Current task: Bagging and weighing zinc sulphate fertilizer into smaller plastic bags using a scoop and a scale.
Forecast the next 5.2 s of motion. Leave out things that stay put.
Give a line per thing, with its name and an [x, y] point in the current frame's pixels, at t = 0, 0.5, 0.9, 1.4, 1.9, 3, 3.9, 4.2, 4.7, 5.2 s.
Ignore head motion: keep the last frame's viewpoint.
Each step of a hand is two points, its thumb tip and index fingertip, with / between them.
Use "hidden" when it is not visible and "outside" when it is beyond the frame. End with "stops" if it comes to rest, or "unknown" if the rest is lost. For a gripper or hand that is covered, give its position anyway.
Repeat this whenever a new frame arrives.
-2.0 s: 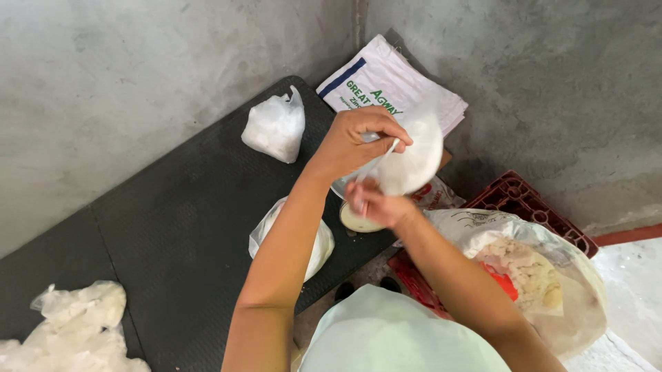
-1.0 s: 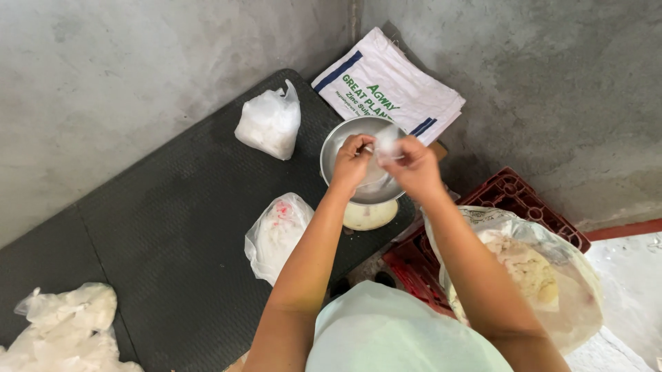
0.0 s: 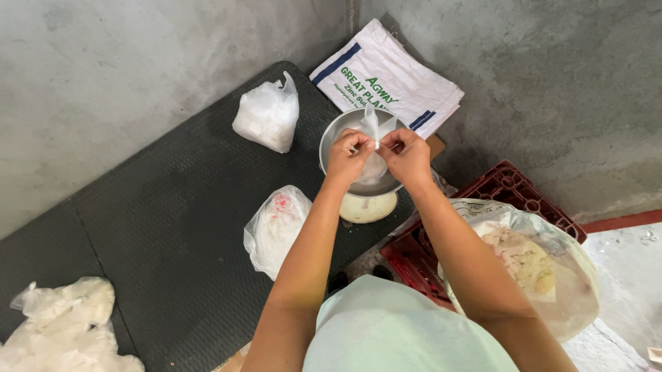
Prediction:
small filled plastic bag of fertilizer: [372, 162] [377, 159] [388, 161] [391, 150] [391, 150] [391, 150] [372, 157] [372, 154] [344, 176] [195, 306]
left hand: [375, 145]/[373, 145] [373, 138]/[373, 140] [379, 156]/[377, 152] [372, 179]/[363, 159] [426, 295]/[416, 276] [414, 303]/[404, 281] [368, 179]/[356, 142] [352, 156]/[356, 155] [316, 185]/[315, 183] [158, 332]/[159, 334]
right hand: [379, 146]/[383, 144] [379, 144]/[384, 144] [395, 139]/[398, 138] [430, 172]/[434, 165] [499, 279]/[502, 275] [460, 260]/[463, 254] [384, 163]/[375, 128] [387, 146]/[381, 137] [356, 162]/[350, 151] [197, 292]/[184, 285]

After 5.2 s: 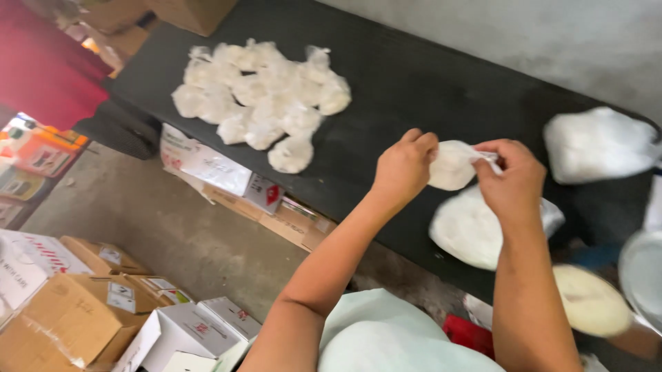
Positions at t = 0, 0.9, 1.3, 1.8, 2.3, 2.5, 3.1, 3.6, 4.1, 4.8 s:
small filled plastic bag of fertilizer: [452, 165] [314, 117] [313, 118] [333, 110] stops
empty clear plastic bag: hidden hidden hidden hidden hidden hidden hidden [522, 193] [538, 181] [500, 204]
left hand: [432, 151]/[433, 152] [298, 119]/[300, 116] [299, 120]/[301, 118] [323, 104]/[321, 102] [413, 139]/[413, 133] [450, 151]/[449, 146] [487, 200]/[497, 196] [520, 186]/[517, 181] [565, 144]/[560, 146] [564, 189]/[553, 178]
right hand: [475, 161]/[479, 147] [319, 106]/[317, 100] [318, 107]/[314, 103] [339, 112]/[336, 97] [418, 145]/[424, 129] [451, 159]/[457, 143] [502, 222]/[508, 208] [539, 221]/[559, 209] [551, 211]/[557, 207] [596, 226]/[590, 225]

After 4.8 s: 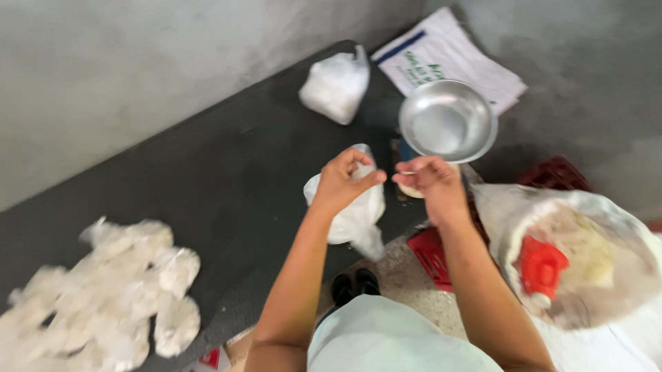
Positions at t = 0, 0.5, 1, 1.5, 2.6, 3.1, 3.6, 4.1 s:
empty clear plastic bag: [362, 217] [475, 235] [531, 267] [593, 268] [620, 284] [617, 259] [531, 167] [457, 117]
left hand: [378, 169]/[365, 167] [499, 209]/[488, 194] [526, 217]/[528, 216] [531, 228]/[530, 220] [584, 249]/[592, 233] [558, 235]/[575, 217] [479, 170]/[486, 149] [412, 120]/[425, 103]
right hand: [418, 167]/[415, 167] [511, 218]/[508, 216] [560, 259]/[553, 251] outside [653, 320]/[654, 299] [638, 302]/outside [555, 199]/[579, 167] [486, 136]/[500, 96]

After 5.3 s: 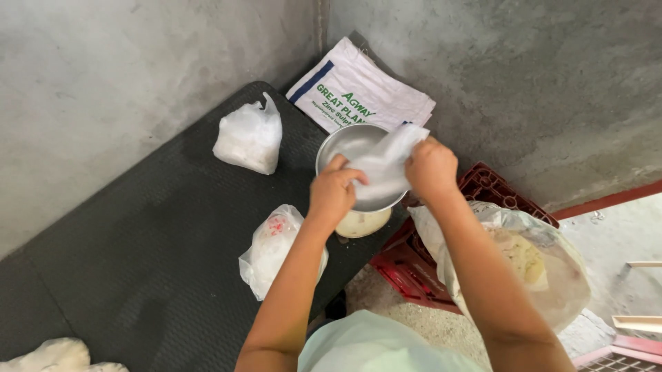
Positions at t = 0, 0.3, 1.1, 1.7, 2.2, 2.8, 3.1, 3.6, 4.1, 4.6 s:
red plastic scoop: [495, 282] [495, 282] [495, 282] [495, 282] [495, 282] [495, 282] [495, 282] [495, 282] [478, 276] [490, 288]
left hand: [353, 187]/[372, 178] [335, 160]/[337, 151] [352, 165]/[351, 152] [359, 200]/[363, 166] [383, 220]/[372, 169] [475, 305]/[480, 248] [519, 339]/[527, 277] [473, 296]/[470, 245] [447, 274]/[431, 232] [473, 247]/[472, 208]
right hand: [411, 160]/[417, 157] [417, 168]/[406, 148] [413, 182]/[404, 155] [395, 190]/[399, 162] [408, 203]/[411, 179] [496, 303]/[508, 282] [539, 320]/[552, 301] [500, 309]/[504, 289] [467, 291]/[496, 259] [490, 309]/[508, 288]

